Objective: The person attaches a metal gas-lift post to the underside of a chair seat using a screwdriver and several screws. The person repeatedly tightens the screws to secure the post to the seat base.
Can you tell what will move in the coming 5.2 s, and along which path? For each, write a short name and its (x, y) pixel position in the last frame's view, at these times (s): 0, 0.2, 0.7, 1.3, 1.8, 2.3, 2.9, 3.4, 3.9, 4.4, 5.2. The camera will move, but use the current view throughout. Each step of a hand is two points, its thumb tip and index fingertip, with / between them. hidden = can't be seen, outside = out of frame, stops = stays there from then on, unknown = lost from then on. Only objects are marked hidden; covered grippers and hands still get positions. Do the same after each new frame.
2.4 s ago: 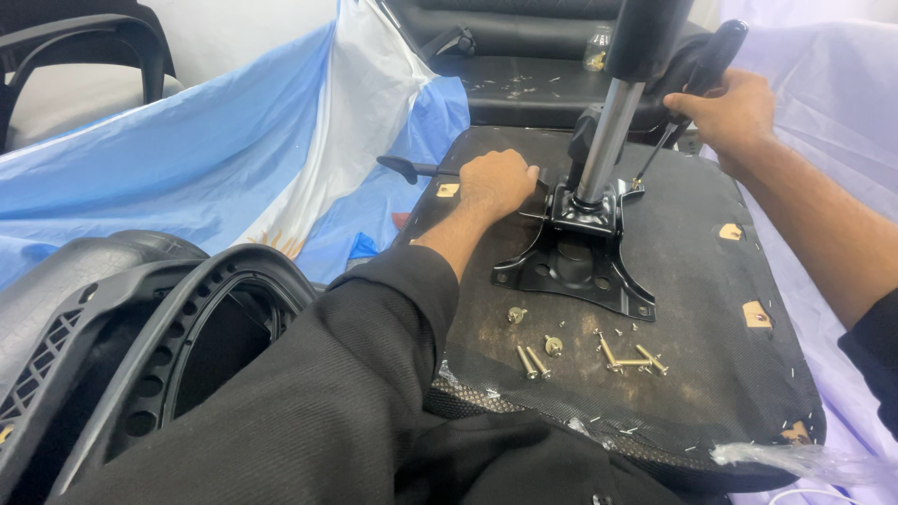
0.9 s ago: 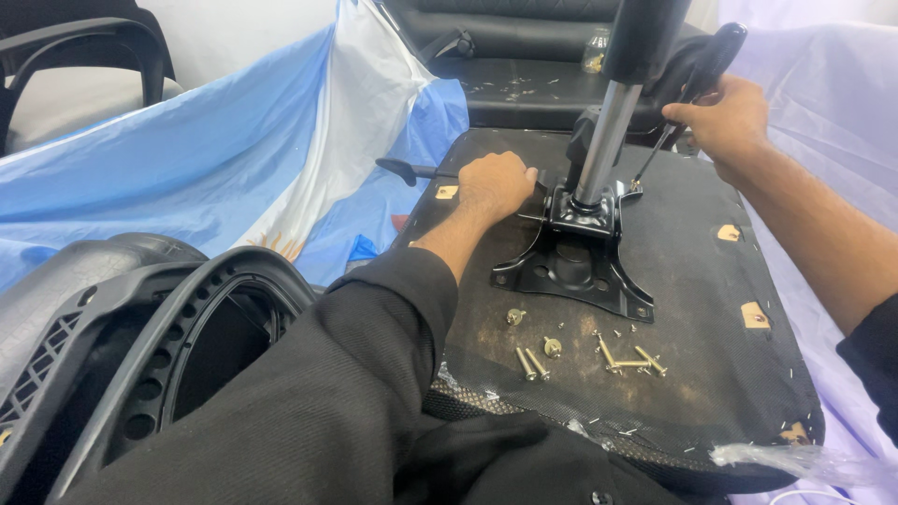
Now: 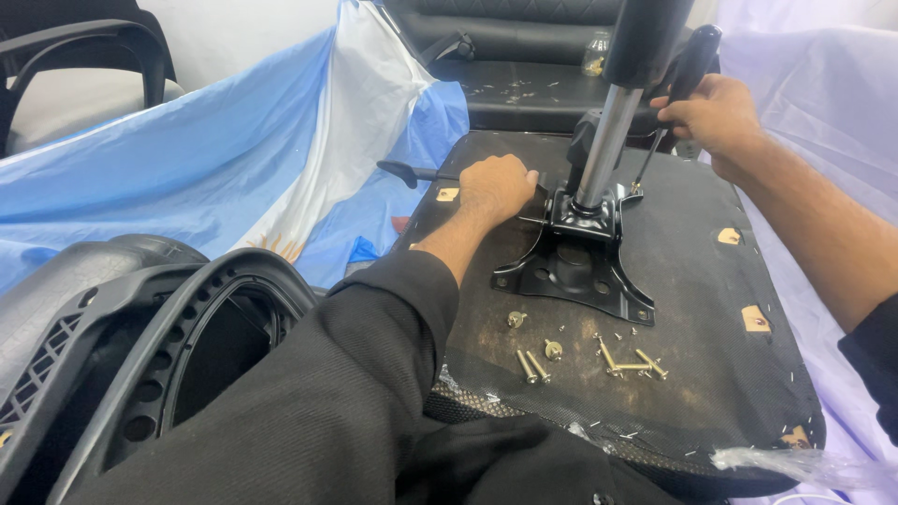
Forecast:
right hand: (664, 111)/(668, 95) (661, 104)/(670, 102) (667, 103)/(675, 88) (666, 115)/(684, 96) (664, 108)/(682, 107) (670, 114)/(685, 108) (664, 107)/(668, 101) (659, 111)/(661, 100) (662, 109)/(666, 99) (657, 114)/(666, 110) (669, 110)/(684, 99)

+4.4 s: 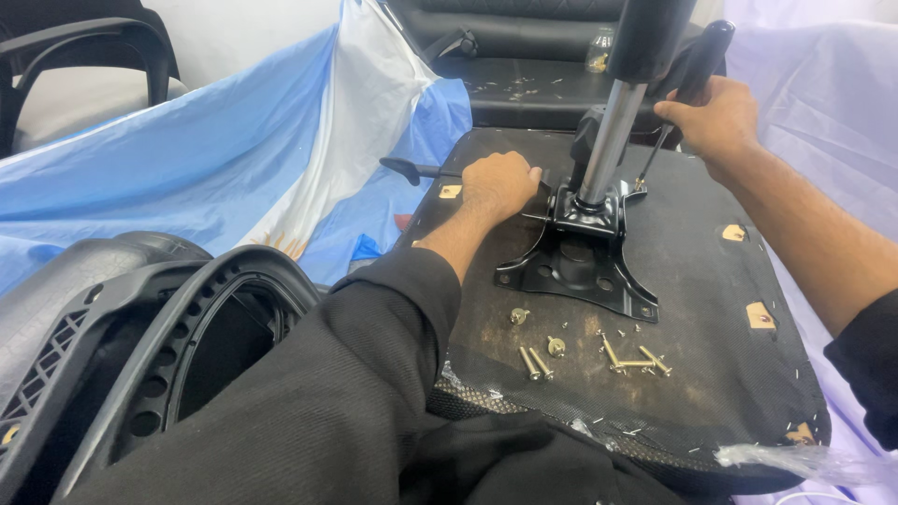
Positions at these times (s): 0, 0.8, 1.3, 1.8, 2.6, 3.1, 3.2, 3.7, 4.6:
right hand: (662, 109)/(671, 105) (674, 105)/(689, 94) (666, 105)/(682, 97) (670, 107)/(681, 93) (669, 107)/(677, 95) (664, 104)/(677, 97) (669, 104)/(680, 92) (667, 100)/(689, 103) (679, 107)/(689, 93)

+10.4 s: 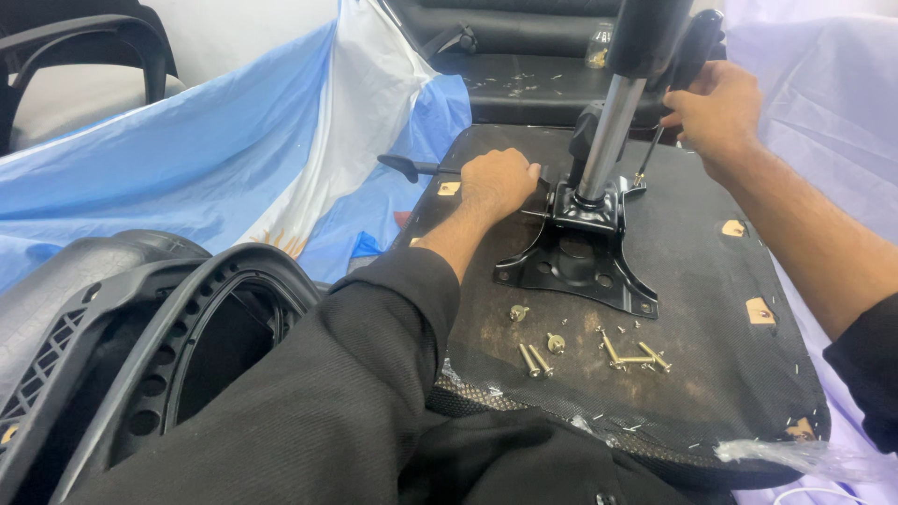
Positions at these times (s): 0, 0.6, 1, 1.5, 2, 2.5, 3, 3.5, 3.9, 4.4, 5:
black-handled screwdriver: (676, 88) (681, 90) (694, 100) (679, 93) (681, 93) (679, 89) (673, 88) (669, 91) (687, 92) stops

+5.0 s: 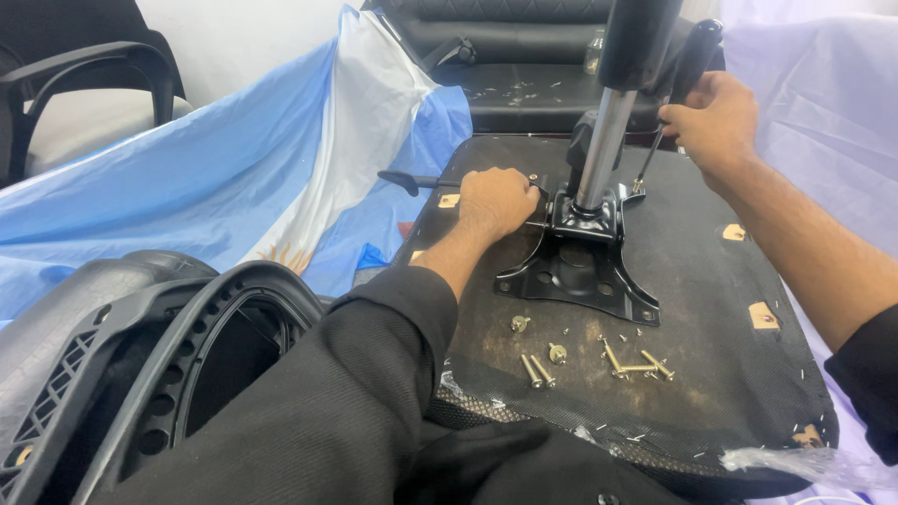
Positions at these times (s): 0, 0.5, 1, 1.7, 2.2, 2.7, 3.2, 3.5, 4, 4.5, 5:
left hand: (532, 185)/(519, 199) (531, 185)/(519, 199) (531, 185)/(519, 200) (527, 191)/(514, 190) (526, 209)/(535, 172) (526, 211)/(533, 174) (527, 210)/(534, 175) (528, 208)/(535, 175) (532, 204)/(533, 173) stops

